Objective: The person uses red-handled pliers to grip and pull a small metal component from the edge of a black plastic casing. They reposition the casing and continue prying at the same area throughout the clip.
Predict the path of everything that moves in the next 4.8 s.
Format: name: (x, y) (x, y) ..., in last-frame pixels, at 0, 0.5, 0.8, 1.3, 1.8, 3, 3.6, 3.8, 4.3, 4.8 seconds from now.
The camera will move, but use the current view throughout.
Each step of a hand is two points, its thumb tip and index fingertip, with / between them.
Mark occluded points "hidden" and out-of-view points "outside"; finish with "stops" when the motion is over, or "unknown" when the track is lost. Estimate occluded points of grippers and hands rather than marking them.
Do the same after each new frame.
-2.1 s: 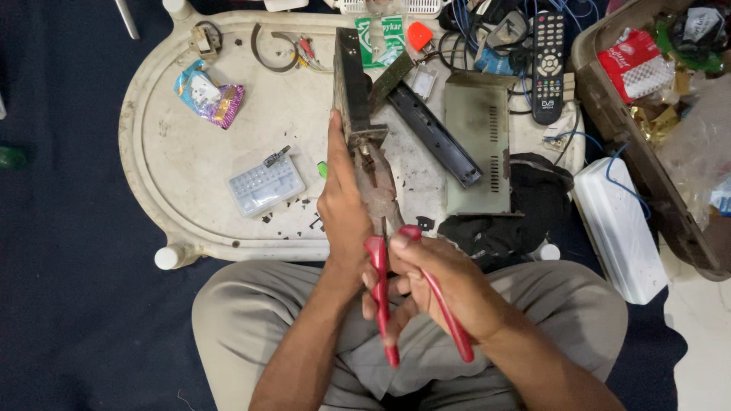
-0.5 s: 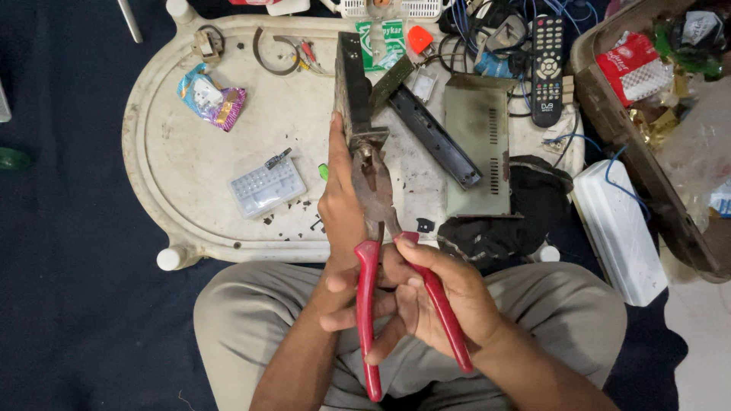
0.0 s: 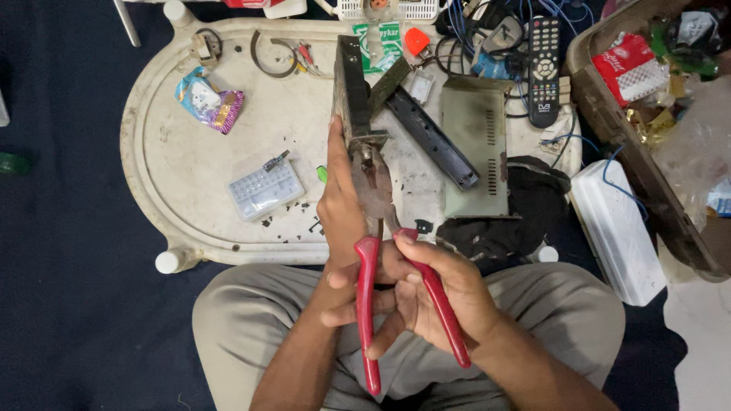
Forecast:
red-handled pliers: (378, 211) (377, 215) (381, 208) (379, 213) (379, 212) (381, 210) (384, 211) (393, 208) (398, 206) (384, 209)
right hand: (407, 232)/(417, 282) (407, 237)/(416, 287) (410, 230)/(422, 280) (409, 236)/(420, 285) (411, 235)/(419, 282) (410, 236)/(420, 280) (404, 239)/(375, 266) (400, 252)/(397, 269) (417, 232)/(383, 249) (415, 236)/(430, 278)

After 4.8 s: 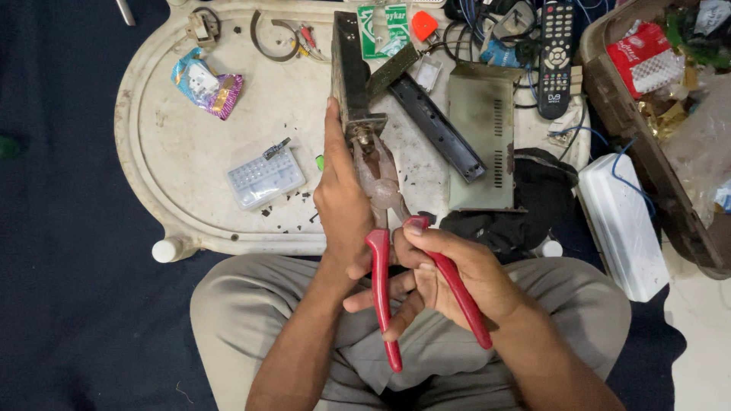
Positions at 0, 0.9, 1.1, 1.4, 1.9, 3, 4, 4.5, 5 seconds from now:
right hand: (418, 226)/(433, 269) (397, 231)/(375, 251) (396, 234)/(387, 256) (406, 226)/(370, 244) (420, 218)/(432, 272) (403, 230)/(368, 245) (421, 222)/(431, 276) (421, 219)/(432, 275) (410, 232)/(381, 263)

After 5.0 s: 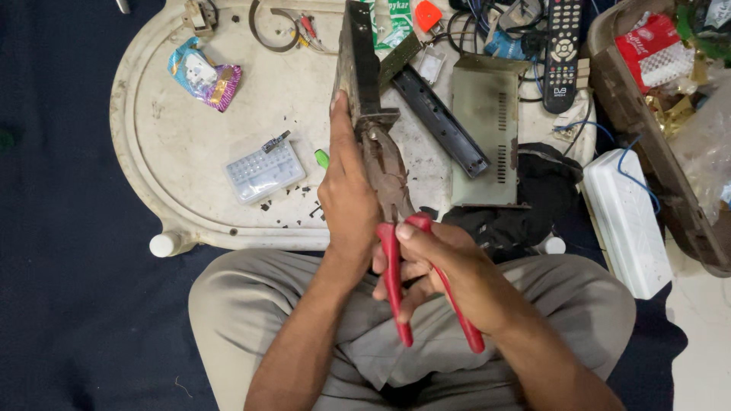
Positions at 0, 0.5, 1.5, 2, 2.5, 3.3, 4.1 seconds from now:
right hand: (412, 227)/(382, 258) (419, 221)/(425, 265) (406, 225)/(376, 257) (419, 220)/(422, 266) (424, 212)/(434, 267) (422, 220)/(374, 241) (427, 214)/(377, 246)

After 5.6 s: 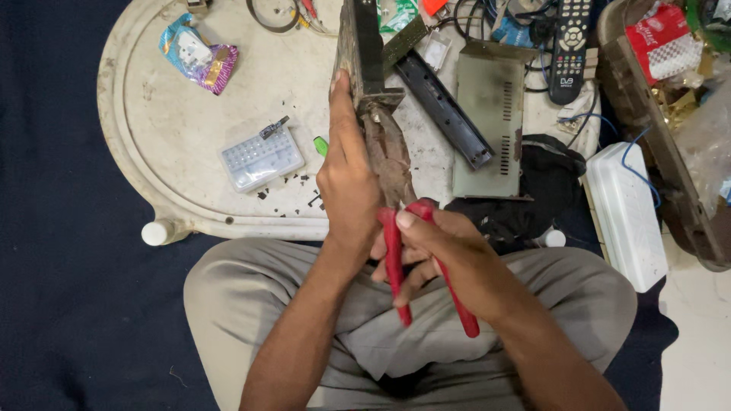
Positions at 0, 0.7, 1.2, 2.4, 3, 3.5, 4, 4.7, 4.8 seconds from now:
right hand: (412, 213)/(378, 240) (430, 208)/(437, 260) (429, 208)/(377, 241) (431, 211)/(380, 252) (428, 211)/(373, 230) (427, 210)/(382, 249) (423, 210)/(372, 228) (423, 214)/(376, 242) (412, 215)/(381, 242)

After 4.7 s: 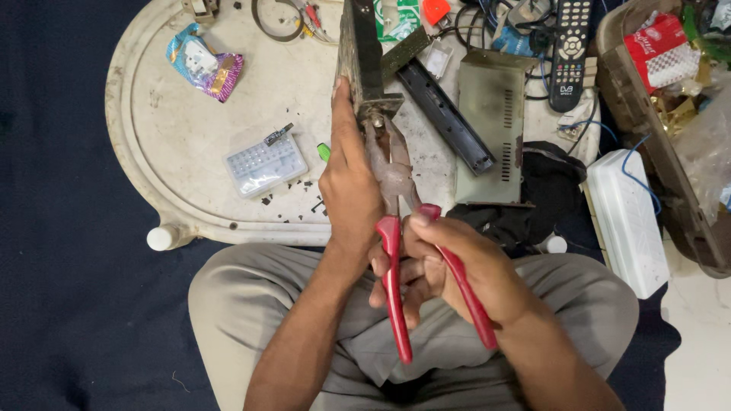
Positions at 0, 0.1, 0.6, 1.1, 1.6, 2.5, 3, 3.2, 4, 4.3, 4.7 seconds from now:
right hand: (427, 217)/(381, 245) (416, 218)/(385, 245) (412, 219)/(394, 228) (435, 217)/(436, 266) (430, 213)/(442, 261) (432, 207)/(447, 263) (435, 204)/(387, 241) (423, 211)/(372, 241) (431, 210)/(379, 234) (413, 216)/(384, 237) (421, 223)/(369, 240)

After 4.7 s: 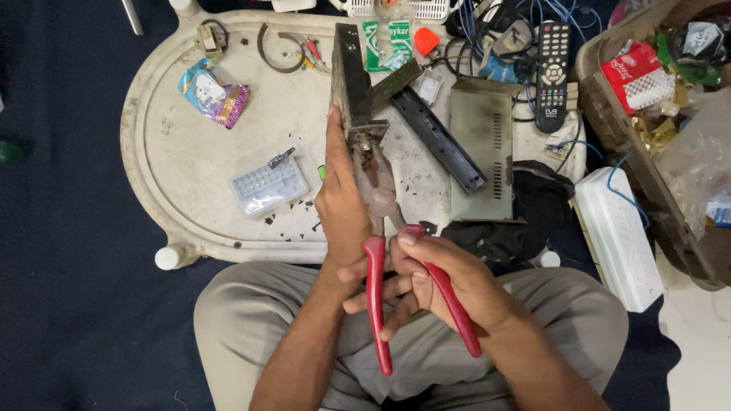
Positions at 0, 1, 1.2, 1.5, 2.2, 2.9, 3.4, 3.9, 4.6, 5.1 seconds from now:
right hand: (415, 235)/(366, 252) (406, 234)/(371, 245) (404, 231)/(367, 249) (399, 237)/(385, 249) (421, 226)/(371, 245) (412, 228)/(368, 243) (408, 231)/(369, 248) (403, 233)/(377, 238) (395, 232)/(382, 254) (412, 231)/(376, 244)

